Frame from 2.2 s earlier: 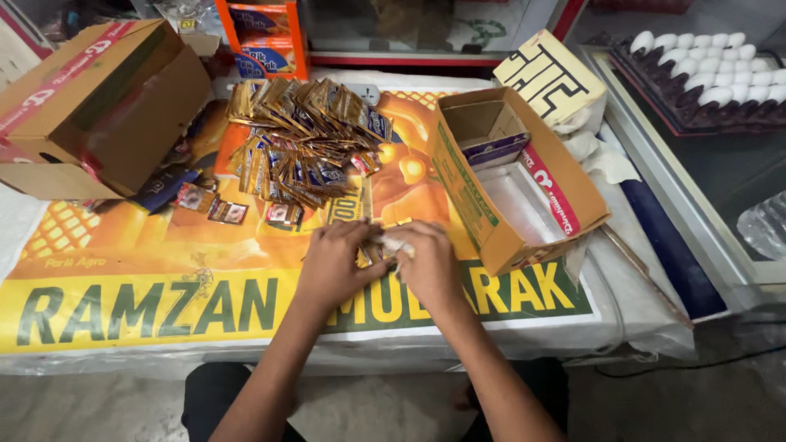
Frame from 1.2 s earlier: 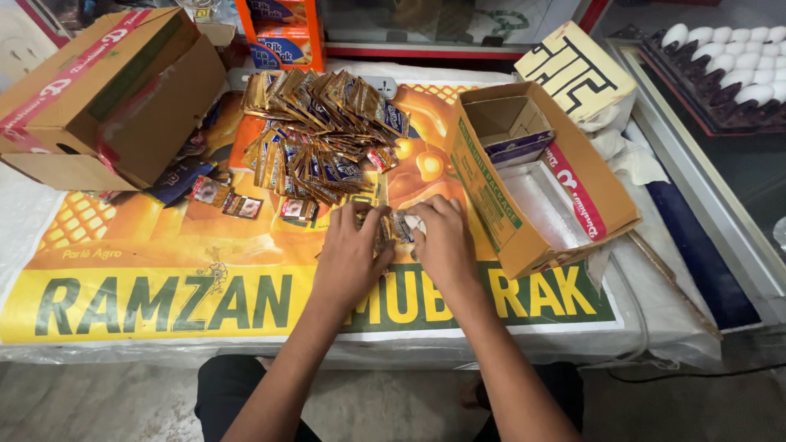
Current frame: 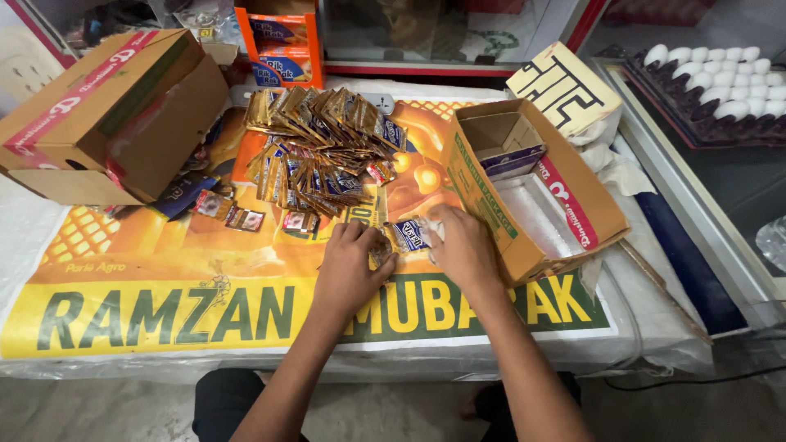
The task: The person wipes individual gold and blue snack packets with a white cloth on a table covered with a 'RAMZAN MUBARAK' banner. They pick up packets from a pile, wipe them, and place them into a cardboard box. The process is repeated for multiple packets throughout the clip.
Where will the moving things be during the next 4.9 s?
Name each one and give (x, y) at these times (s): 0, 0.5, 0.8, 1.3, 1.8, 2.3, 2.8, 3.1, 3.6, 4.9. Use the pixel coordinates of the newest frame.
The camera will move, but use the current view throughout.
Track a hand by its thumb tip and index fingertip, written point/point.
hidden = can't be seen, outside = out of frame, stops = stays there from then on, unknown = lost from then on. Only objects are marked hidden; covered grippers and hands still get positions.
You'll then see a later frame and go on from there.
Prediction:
white cloth: (432, 230) (429, 238) (431, 229) (429, 238) (451, 244) (428, 232) (426, 237) (434, 227) (388, 246) (390, 194)
gold and blue snack packet: (409, 235) (402, 244) (384, 227) (398, 226) (412, 243) (410, 247) (407, 243) (405, 238) (374, 251) hidden
left hand: (391, 259)/(377, 243) (408, 281)/(361, 212) (407, 274)/(359, 207) (408, 255)/(377, 210) (394, 251)/(382, 236) (403, 265)/(389, 238) (402, 268)/(371, 213) (411, 280)/(361, 203) (381, 245)/(353, 207) (403, 270)/(360, 216)
right hand: (423, 235)/(425, 214) (403, 254)/(413, 229) (405, 236)/(409, 227) (414, 212)/(413, 213) (447, 247)/(432, 228) (425, 246)/(417, 225) (410, 250)/(425, 218) (415, 227)/(419, 216) (382, 250)/(381, 236) (367, 191)/(378, 181)

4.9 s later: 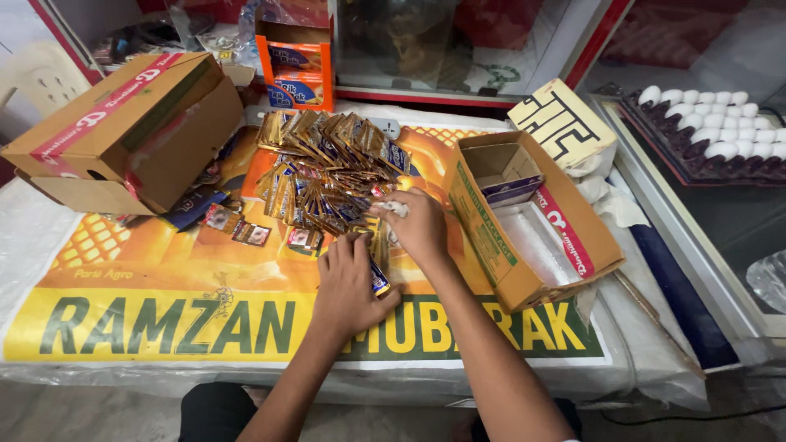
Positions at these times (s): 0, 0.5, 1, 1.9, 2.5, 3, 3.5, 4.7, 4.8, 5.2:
white cloth: (393, 215) (440, 249) (398, 268) (437, 244) (424, 254) (412, 262) (432, 254) (426, 260) (429, 260) (444, 254)
gold and blue snack packet: (357, 209) (407, 244) (395, 255) (421, 250) (407, 268) (398, 272) (412, 266) (403, 268) (405, 271) (412, 265)
left hand: (403, 290)/(363, 236) (400, 286)/(374, 231) (401, 291)/(386, 256) (402, 288)/(398, 249) (402, 290)/(392, 254) (401, 290)/(392, 258) (402, 293)/(392, 261) (401, 298)/(366, 228) (402, 299)/(370, 237) (402, 291)/(388, 250)
right hand: (371, 212)/(382, 202) (416, 236)/(428, 235) (404, 281)/(405, 255) (441, 249)/(449, 233) (423, 266)/(424, 243) (410, 268)/(408, 250) (422, 257)/(429, 241) (409, 276)/(422, 238) (414, 277)/(421, 243) (441, 273)/(426, 258)

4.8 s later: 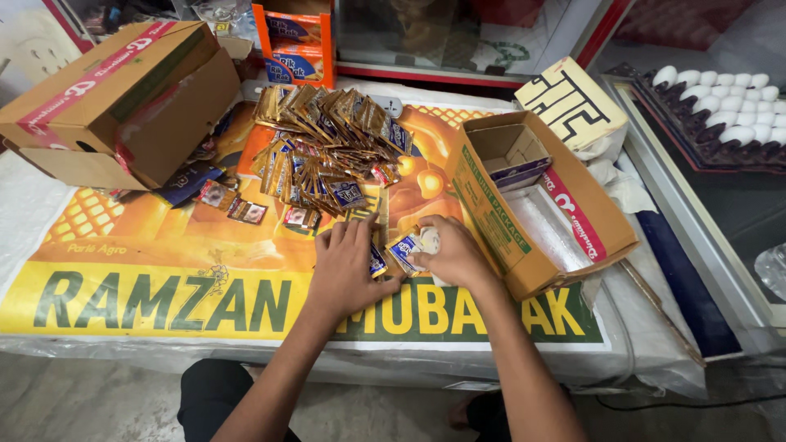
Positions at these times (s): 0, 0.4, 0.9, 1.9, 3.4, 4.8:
white cloth: (429, 241) (444, 235) (448, 219) (406, 239) (418, 245) (428, 274)
left hand: (401, 280)/(369, 216) (400, 271)/(387, 230) (401, 280)/(392, 236) (405, 278)/(381, 231) (398, 270)/(387, 241) (395, 273)/(386, 247)
right hand: (413, 258)/(421, 224) (440, 254)/(425, 239) (439, 236)/(436, 206) (408, 254)/(410, 235) (413, 251)/(418, 234) (422, 265)/(419, 235)

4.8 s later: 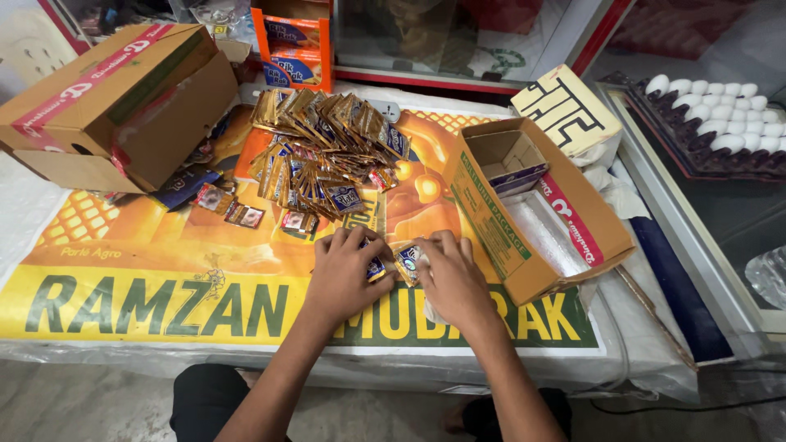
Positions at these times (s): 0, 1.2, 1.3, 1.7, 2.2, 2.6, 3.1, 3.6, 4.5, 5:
white cloth: (426, 280) (382, 270) (385, 269) (379, 229) (411, 243) (447, 289) (432, 278) (407, 258) (414, 255) (408, 262)
gold and blue snack packet: (345, 198) (345, 198) (345, 198) (345, 197) (389, 188) (408, 256) (404, 253) (394, 254) (401, 254) (402, 238)
left hand: (394, 279)/(385, 253) (396, 274)/(357, 208) (395, 273)/(358, 208) (389, 278)/(361, 228) (390, 276)/(363, 232) (392, 278)/(375, 228) (400, 282)/(381, 244) stops
right hand: (421, 271)/(417, 242) (366, 243)/(375, 240) (370, 242)/(375, 235) (358, 218)/(355, 183) (400, 207)/(400, 193) (424, 273)/(417, 258) (412, 261)/(415, 251) (397, 265)/(394, 242) (408, 239)/(405, 227) (408, 252)/(404, 240)

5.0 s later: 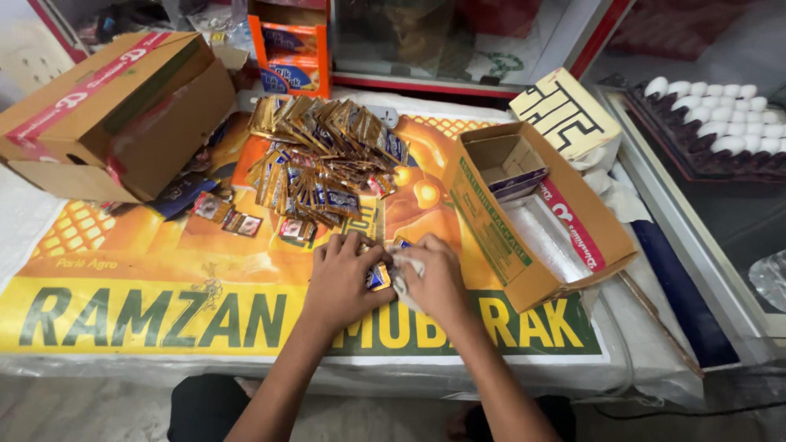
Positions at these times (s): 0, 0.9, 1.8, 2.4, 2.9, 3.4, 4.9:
white cloth: (407, 273) (422, 263) (420, 262) (418, 266) (404, 271) (420, 256) (425, 277)
gold and blue snack packet: (399, 249) (400, 263) (400, 261) (399, 262) (398, 252) (402, 261) (384, 263)
left hand: (393, 291)/(384, 256) (395, 292)/(378, 266) (396, 288)/(379, 265) (394, 289)/(381, 264) (392, 289)/(378, 263) (396, 288)/(380, 266) (402, 299)/(357, 226)
right hand: (406, 262)/(402, 250) (418, 254)/(416, 242) (419, 254)/(414, 243) (412, 257)/(410, 244) (399, 265)/(395, 253) (413, 244)/(414, 232) (401, 259)/(398, 255)

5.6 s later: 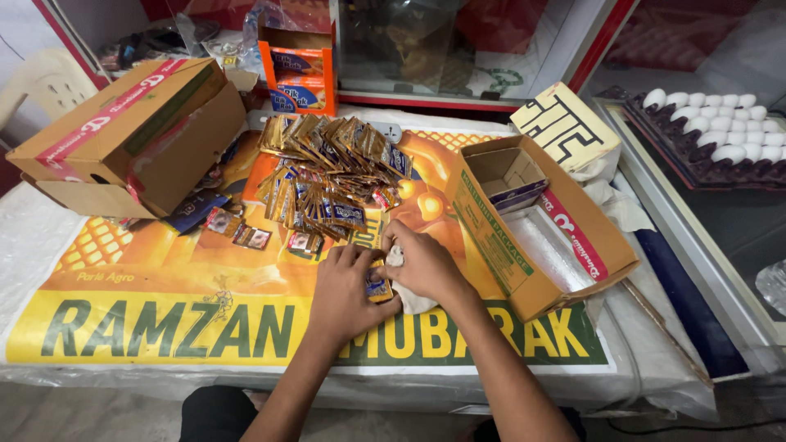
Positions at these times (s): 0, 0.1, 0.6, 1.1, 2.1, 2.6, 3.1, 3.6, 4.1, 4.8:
white cloth: (405, 279) (404, 277) (378, 242) (430, 289) (415, 303) (414, 296) (442, 292) (397, 264) (429, 262) (428, 256)
gold and blue snack packet: (345, 215) (345, 215) (347, 215) (403, 251) (389, 251) (387, 251) (412, 257) (409, 260) (407, 263) (405, 265)
left hand: (395, 299)/(378, 257) (395, 297)/(374, 252) (400, 297)/(372, 256) (394, 290)/(371, 244) (401, 281)/(357, 233) (398, 293)/(370, 245) (400, 286)/(384, 250) (397, 287)/(387, 260) (395, 288)/(388, 264) (403, 288)/(385, 261)
right hand: (376, 274)/(389, 247) (374, 270)/(386, 249) (359, 237)/(352, 208) (421, 269)/(415, 255) (387, 268)/(385, 264) (381, 273)/(387, 257) (418, 273)/(421, 259) (396, 268)/(389, 250) (427, 262)/(419, 242) (423, 260)/(421, 238)

